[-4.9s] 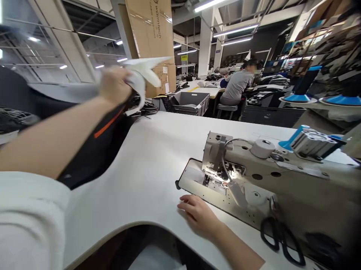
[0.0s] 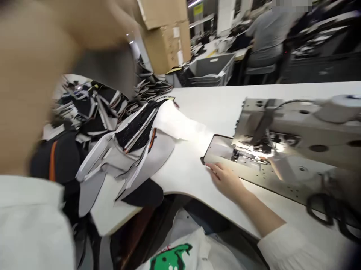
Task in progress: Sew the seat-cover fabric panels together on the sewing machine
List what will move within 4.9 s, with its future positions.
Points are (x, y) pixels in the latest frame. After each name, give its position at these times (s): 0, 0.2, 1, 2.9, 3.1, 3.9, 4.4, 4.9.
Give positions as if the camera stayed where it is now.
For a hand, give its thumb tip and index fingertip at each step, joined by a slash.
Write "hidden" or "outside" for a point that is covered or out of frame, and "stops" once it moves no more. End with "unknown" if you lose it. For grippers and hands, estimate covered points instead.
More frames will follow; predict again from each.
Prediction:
grey and black seat cover with orange trim and white flap: (135, 146) (135, 146) (120, 139) (141, 150) (157, 148) (167, 145) (161, 146) (173, 145)
long black fabric panel with grey backing: hidden (197, 102) (209, 128) (176, 167) (182, 163) (196, 182) (191, 181) (188, 187)

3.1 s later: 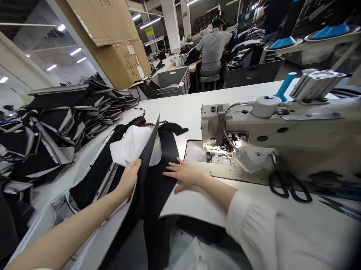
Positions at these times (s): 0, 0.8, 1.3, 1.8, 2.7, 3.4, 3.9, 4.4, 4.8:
grey and black seat cover with orange trim and white flap: (116, 184) (135, 169) (128, 172) (140, 170) (132, 169) (161, 177) (164, 177) (167, 177) (168, 179)
long black fabric panel with grey backing: (161, 180) (179, 195) (174, 196) (172, 205) (176, 197) (191, 232) (194, 233) (196, 234) (197, 236)
left hand: (144, 160)/(144, 165) (177, 164)/(175, 158) (161, 151)/(164, 150) (160, 161)/(158, 143) (179, 148)/(182, 141) (204, 165)/(207, 161) (205, 166)/(209, 162) (207, 164)/(210, 161) (209, 162)/(209, 163)
right hand: (174, 191)/(164, 174) (178, 194)/(176, 193) (177, 194)/(167, 183) (174, 195)/(168, 187) (180, 203)/(171, 189) (192, 226)/(184, 214) (196, 220)/(188, 214) (196, 219)/(188, 212) (195, 224)/(189, 215)

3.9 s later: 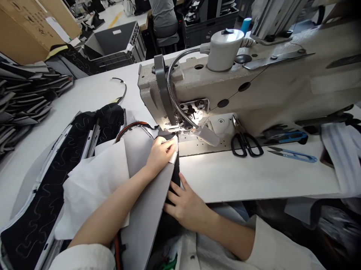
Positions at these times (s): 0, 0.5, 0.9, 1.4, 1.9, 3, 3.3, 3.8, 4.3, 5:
grey and black seat cover with orange trim and white flap: (99, 191) (101, 190) (102, 192) (102, 192) (109, 183) (112, 180) (100, 195) (109, 192) (80, 193) (109, 184)
long black fabric panel with grey backing: (168, 221) (170, 221) (172, 223) (169, 212) (174, 206) (174, 219) (174, 220) (175, 185) (157, 218) (165, 239)
left hand: (172, 145)/(176, 140) (173, 143)/(177, 139) (175, 140)/(176, 140) (166, 177)/(172, 150) (173, 163)/(175, 140) (175, 154)/(176, 138) (167, 173)/(174, 158) (80, 201)/(79, 185) (138, 183)/(135, 180) (169, 191)/(172, 164)
right hand: (169, 207)/(161, 203) (168, 206)/(161, 201) (168, 212)/(161, 204) (165, 227)/(157, 218) (171, 212)/(165, 205) (177, 204)/(172, 199) (178, 199)/(171, 194) (154, 224)/(149, 221) (159, 245)/(147, 241) (161, 231)/(161, 231)

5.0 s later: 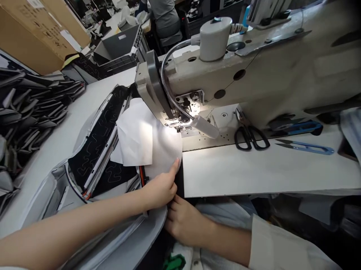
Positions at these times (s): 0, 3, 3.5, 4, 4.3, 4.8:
grey and black seat cover with orange trim and white flap: (116, 176) (117, 162) (116, 154) (116, 153) (115, 153) (116, 150)
long black fabric panel with grey backing: (168, 229) hidden (150, 227) (153, 226) (165, 216) (163, 206)
left hand: (171, 184)/(175, 159) (174, 174)/(176, 152) (175, 155)/(176, 137) (169, 155)/(175, 138) (173, 151)/(178, 137) (167, 165)/(174, 150)

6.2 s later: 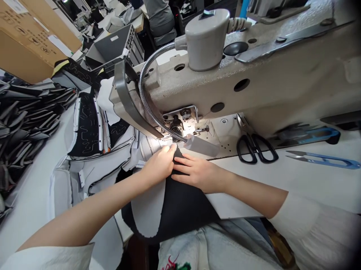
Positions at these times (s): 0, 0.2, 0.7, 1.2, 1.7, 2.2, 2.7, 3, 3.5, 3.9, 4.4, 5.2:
grey and black seat cover with orange trim and white flap: (102, 157) (102, 158) (102, 160) (107, 162) (108, 158) (106, 163) (107, 161) (103, 163) (103, 161) (104, 160) (105, 157) (102, 156)
long black fabric panel with grey backing: (180, 206) (178, 207) (158, 207) (157, 212) (159, 210) (156, 218) (157, 214) (160, 213) (161, 210) (162, 212) (160, 211) (162, 207)
left hand: (166, 160)/(175, 153) (155, 165)/(167, 152) (153, 160)/(170, 153) (167, 163)/(171, 157) (155, 168)/(168, 153) (171, 168)/(176, 153) (173, 161)/(175, 148) (173, 161)/(174, 145) (172, 158)/(172, 144) (170, 170)/(172, 152) (172, 158)/(176, 155) (169, 159)/(177, 148)
right hand: (190, 181)/(174, 178) (194, 190)/(175, 188) (176, 198)/(162, 183) (179, 206)/(164, 202) (184, 212)/(161, 209) (168, 208)/(155, 206) (172, 196)/(160, 195) (186, 165)/(177, 166) (181, 151)/(175, 144) (186, 198)/(177, 187) (178, 189)/(174, 185) (183, 150)/(179, 147)

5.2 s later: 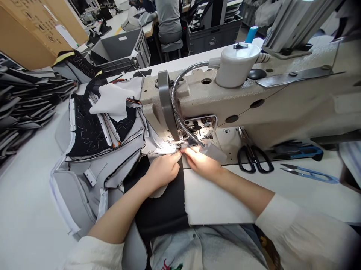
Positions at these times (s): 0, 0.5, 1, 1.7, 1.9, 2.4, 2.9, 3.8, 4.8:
grey and black seat cover with orange trim and white flap: (107, 154) (109, 154) (110, 154) (113, 153) (113, 153) (115, 147) (115, 140) (113, 131) (106, 125)
long black fabric panel with grey backing: (164, 210) (166, 207) (169, 208) (164, 213) (163, 213) (165, 211) (166, 209) (172, 200) (147, 189)
left hand: (173, 162)/(181, 152) (175, 166)/(179, 150) (175, 166)/(174, 150) (176, 170)/(181, 158) (177, 167)/(184, 153) (176, 176)/(179, 153) (168, 172)/(177, 158) (160, 168)/(155, 165) (159, 175)/(161, 187)
right hand: (188, 155)/(183, 152) (189, 154)/(183, 149) (183, 154)/(177, 148) (180, 199)/(175, 198) (182, 198)/(176, 195) (185, 220)/(167, 217) (182, 214)/(170, 206) (186, 175)/(176, 168) unknown

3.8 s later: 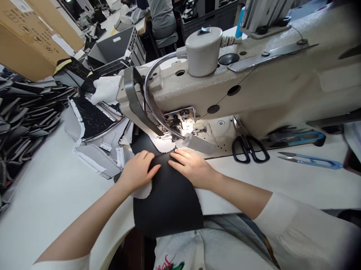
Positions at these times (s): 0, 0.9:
grey and black seat cover with orange trim and white flap: (107, 131) (93, 125)
long black fabric panel with grey backing: (168, 194) (137, 182)
left hand: (155, 163)/(151, 161) (146, 169)/(152, 180)

